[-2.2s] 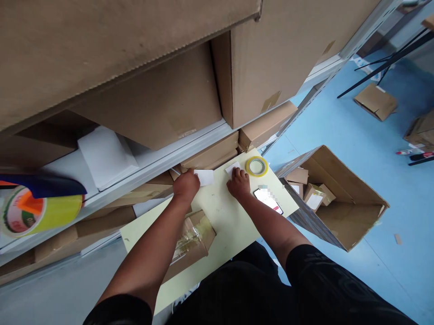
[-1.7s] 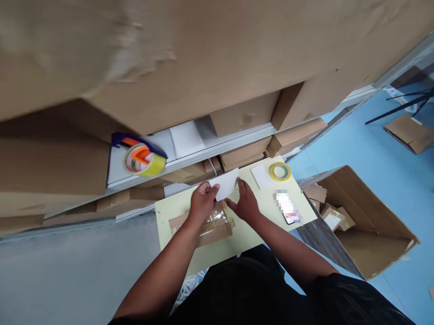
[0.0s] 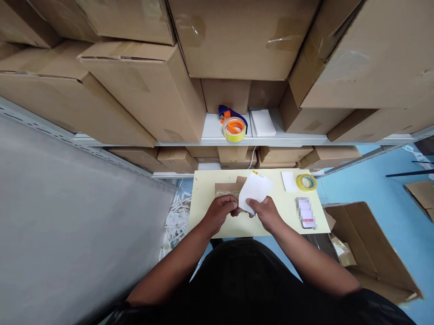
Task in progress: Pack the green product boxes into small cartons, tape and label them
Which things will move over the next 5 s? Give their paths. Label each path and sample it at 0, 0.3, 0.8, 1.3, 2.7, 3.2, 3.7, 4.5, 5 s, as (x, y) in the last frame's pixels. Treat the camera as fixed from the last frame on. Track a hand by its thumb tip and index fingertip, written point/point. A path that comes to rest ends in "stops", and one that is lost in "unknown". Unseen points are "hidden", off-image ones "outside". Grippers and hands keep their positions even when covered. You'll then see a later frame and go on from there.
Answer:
white shipping label: (254, 191) (254, 190) (252, 190) (251, 193) (216, 205) (220, 197) (237, 197) stops
left hand: (238, 205)/(237, 208) (237, 205)/(237, 209) (235, 205)/(234, 208) (235, 208)/(234, 211) (149, 248)/(150, 251) (173, 211)/(179, 214) (224, 201)/(223, 206) (227, 199)/(223, 191) (221, 202)/(224, 193)
right hand: (247, 200)/(246, 202) (246, 198)/(246, 202) (245, 197)/(245, 201) (244, 200)/(244, 202) (222, 202)/(225, 206) (236, 203)/(237, 205) (253, 206)/(253, 204) (248, 202)/(247, 199) (250, 202)/(249, 194)

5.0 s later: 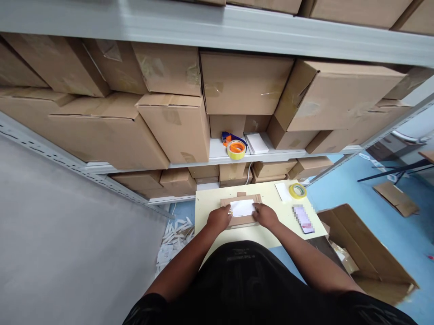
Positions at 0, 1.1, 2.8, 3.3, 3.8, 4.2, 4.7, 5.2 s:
white shipping label: (242, 209) (330, 205) (395, 232) hidden hidden hidden hidden hidden
small taped brown carton: (241, 211) (320, 205) (395, 233) hidden hidden hidden hidden hidden
left hand: (230, 216)/(230, 207) (313, 203)/(303, 193) (363, 213)/(353, 216) (314, 241)/(307, 239) (265, 277)/(260, 271) (243, 303)/(237, 296) outside outside
right hand: (256, 212)/(254, 205) (363, 224)/(345, 217) unknown

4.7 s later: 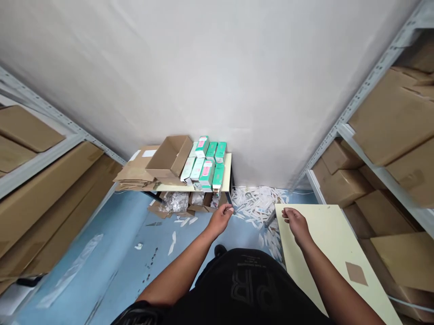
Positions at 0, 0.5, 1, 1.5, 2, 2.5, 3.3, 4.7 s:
pale green product box: (197, 169) (197, 169) (197, 169) (198, 174) (203, 157) (233, 175) (307, 252) (322, 256)
left hand: (233, 209)/(233, 207) (197, 189)/(198, 186) (195, 162)/(190, 158) (202, 151)/(195, 149) (193, 156)/(196, 157) (207, 175)/(215, 161) (301, 247)/(330, 248) (335, 247)/(340, 255)
right hand: (285, 209)/(283, 211) (239, 191)/(239, 194) (224, 174)/(225, 178) (227, 161)/(227, 165) (211, 147)/(214, 149) (237, 170)/(237, 172) (304, 266)/(324, 260) (328, 262)/(348, 270)

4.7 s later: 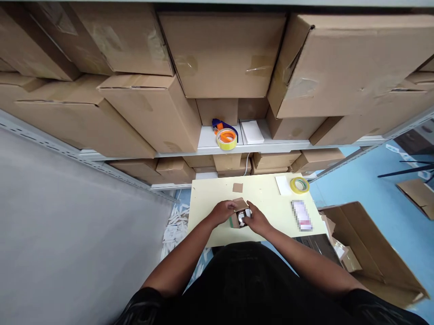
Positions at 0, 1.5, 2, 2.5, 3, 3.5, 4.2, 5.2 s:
pale green product box: (240, 217) (243, 213) (241, 196) stops
white bottle: (243, 217) (238, 204) (231, 204) (230, 201) (238, 203) (244, 206) (228, 215) (249, 207)
left hand: (234, 211)/(238, 208) (236, 210)/(233, 198) (209, 196)/(212, 184) (230, 199)/(224, 191) (235, 193)/(234, 189) (234, 197)/(240, 193) (237, 217)/(224, 204) (250, 220)/(244, 202)
right hand: (244, 217)/(246, 201) (243, 219)/(240, 196) (255, 206)/(247, 201) (239, 222)/(243, 201) (254, 219)/(245, 207) (263, 213)/(250, 211) (226, 242)/(238, 225) (262, 196)/(260, 191)

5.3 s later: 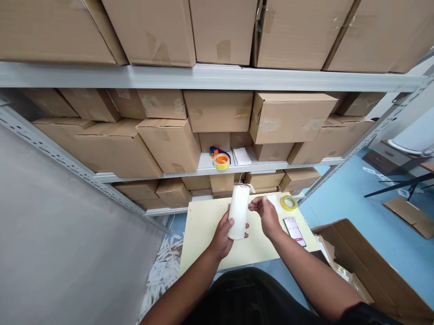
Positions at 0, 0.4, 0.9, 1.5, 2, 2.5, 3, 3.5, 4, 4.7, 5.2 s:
pale green product box: (235, 212) (235, 212) (234, 223) (235, 222) (235, 223) (237, 222) (238, 223) (237, 224) (238, 223) (237, 227) (210, 215)
white bottle: (239, 211) (242, 219) (245, 203) (237, 213) (237, 219) (237, 222) hidden hidden hidden hidden hidden
left hand: (234, 218)/(238, 209) (234, 219)/(253, 225) (229, 217)/(223, 215) (229, 219)/(226, 225) (230, 220)/(228, 225) (230, 221)/(232, 220) (234, 222)/(234, 208) (234, 229)/(235, 220) (233, 227)/(236, 222) (237, 238)/(232, 224) (208, 224)/(205, 214)
right hand: (263, 194)/(254, 200) (258, 188)/(242, 186) (252, 190)/(256, 182) (236, 218)/(236, 206) (234, 225)/(234, 216) (246, 223)/(246, 213) (244, 228)/(240, 224) (243, 227)/(244, 222) (244, 225)/(243, 225) (245, 236)/(241, 224) (216, 225)/(214, 214)

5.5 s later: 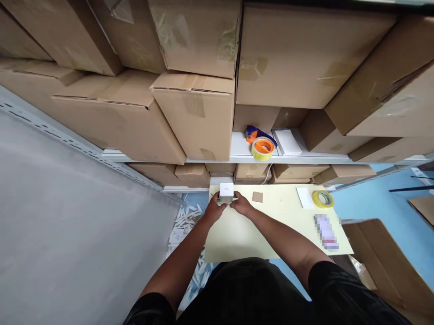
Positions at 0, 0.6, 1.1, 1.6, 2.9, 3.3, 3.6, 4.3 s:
blue and orange tape dispenser: (261, 144) (261, 144) (278, 153) (297, 222) (335, 294) hidden hidden hidden
left hand: (227, 204)/(223, 193) (218, 227)/(217, 224) (221, 237)/(223, 235) (243, 244)/(244, 241) outside outside unknown
right hand: (232, 205)/(230, 194) (272, 151)/(274, 145) (285, 162)/(287, 162) (302, 225)/(301, 226) outside outside unknown

